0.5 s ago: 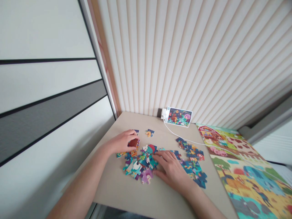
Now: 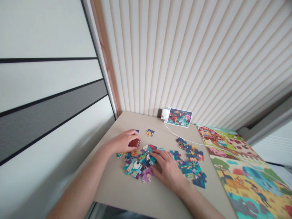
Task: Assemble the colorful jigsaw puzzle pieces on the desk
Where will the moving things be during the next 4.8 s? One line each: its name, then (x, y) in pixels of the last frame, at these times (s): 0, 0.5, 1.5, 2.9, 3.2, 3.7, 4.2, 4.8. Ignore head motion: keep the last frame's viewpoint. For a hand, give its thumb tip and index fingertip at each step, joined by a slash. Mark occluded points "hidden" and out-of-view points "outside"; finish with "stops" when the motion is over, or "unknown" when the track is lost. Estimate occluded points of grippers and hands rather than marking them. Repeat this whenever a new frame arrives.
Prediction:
right hand: (154, 166)/(149, 154) (148, 167)/(143, 156) (173, 154)/(169, 146) (129, 180)/(129, 160) (133, 177)/(132, 162) (169, 151)/(169, 142) (145, 186)/(139, 165) (151, 180)/(148, 167)

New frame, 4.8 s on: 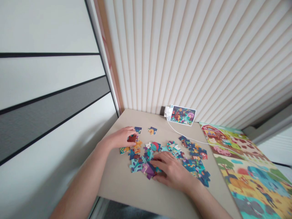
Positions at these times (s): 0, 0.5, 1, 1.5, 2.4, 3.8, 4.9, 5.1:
dark red puzzle piece: (132, 138) (134, 140) (134, 141) (134, 141) (136, 143) hidden hidden hidden
purple puzzle piece: (149, 170) (153, 162) (176, 146) (176, 146) hidden hidden hidden hidden
left hand: (135, 144)/(137, 138) (137, 146)/(139, 139) (138, 148)/(140, 141) (138, 147)/(140, 141) (140, 146)/(141, 142) (148, 146)/(148, 146) stops
right hand: (155, 177)/(151, 165) (160, 169)/(156, 156) (178, 151)/(176, 142) (176, 151)/(174, 141) (174, 152)/(173, 144) (174, 152)/(172, 146) (173, 155)/(172, 145) (175, 156)/(172, 146)

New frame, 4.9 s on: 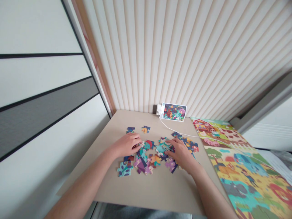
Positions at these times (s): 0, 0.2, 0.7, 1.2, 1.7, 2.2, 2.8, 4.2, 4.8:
left hand: (141, 146)/(142, 146) (142, 145)/(141, 146) (141, 145)/(141, 146) (124, 125)/(125, 124) (127, 132)/(128, 129) (126, 133)/(129, 131) (128, 132)/(130, 130) (130, 130)/(132, 130) (131, 131)/(133, 130)
right hand: (167, 151)/(166, 142) (169, 152)/(166, 142) (169, 148)/(166, 140) (162, 155)/(159, 147) (159, 162)/(152, 153) (156, 158)/(151, 153) (148, 134)/(146, 126) (177, 140)/(180, 135) (179, 144)/(179, 137)

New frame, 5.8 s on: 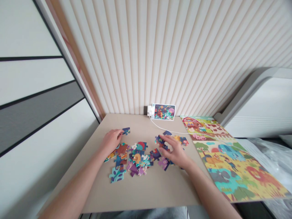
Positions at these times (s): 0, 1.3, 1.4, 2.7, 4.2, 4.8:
yellow puzzle piece: (177, 139) (176, 139) (174, 137) (148, 136) (142, 139) (141, 138)
left hand: (121, 134)/(124, 133) (132, 138)/(134, 136) (132, 138)/(135, 137) (133, 140)/(136, 138) (140, 141)/(143, 137) (138, 139)/(142, 132)
right hand: (162, 148)/(159, 136) (176, 142)/(176, 135) (173, 140)/(173, 134) (173, 139)/(170, 137) (175, 145)/(179, 140) (178, 135)/(177, 132)

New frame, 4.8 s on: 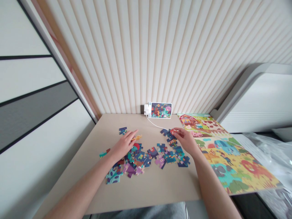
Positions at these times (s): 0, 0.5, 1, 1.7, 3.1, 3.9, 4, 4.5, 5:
teal puzzle piece with yellow markings: (172, 132) (168, 134) (170, 133) (169, 133) (155, 132) stops
reddish brown puzzle piece: hidden (138, 140) (138, 142) (141, 146) stops
left hand: (135, 139)/(139, 131) (134, 141)/(139, 139) (134, 143)/(142, 141) (137, 147)/(145, 146) (123, 137)/(127, 133) stops
right hand: (174, 133)/(173, 129) (171, 137)/(170, 132) (172, 136)/(173, 133) (174, 133)/(172, 131) (158, 139)/(155, 135) (159, 138)/(155, 136) (159, 138)/(155, 136) (163, 139)/(160, 134) (173, 134)/(171, 131)

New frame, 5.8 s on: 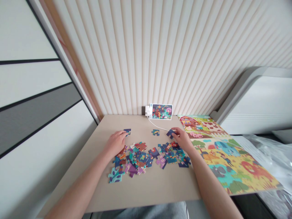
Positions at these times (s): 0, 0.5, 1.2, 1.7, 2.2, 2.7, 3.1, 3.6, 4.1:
dark blue puzzle piece with small pale markings: (127, 131) (127, 131) (127, 131) (127, 131) (118, 131) (118, 129) (124, 128) (132, 131) (134, 132)
navy blue edge puzzle piece: (171, 133) (171, 131) (170, 130) (143, 131) (134, 129) (133, 131) (133, 131) hidden hidden
left hand: (123, 138)/(129, 134) (120, 135)/(122, 133) (119, 138)/(125, 136) (126, 137)/(124, 128) (120, 135)/(119, 128) (119, 132)/(119, 126) (124, 133)/(123, 125) (131, 137)/(131, 129) (133, 139)/(133, 131)
right hand: (173, 134)/(171, 130) (174, 131)/(172, 127) (173, 130)/(172, 127) (147, 132)/(143, 128) (138, 130)/(135, 127) (141, 132)/(137, 131) (162, 168)/(155, 164) (167, 170)/(160, 164) (179, 152)/(178, 148)

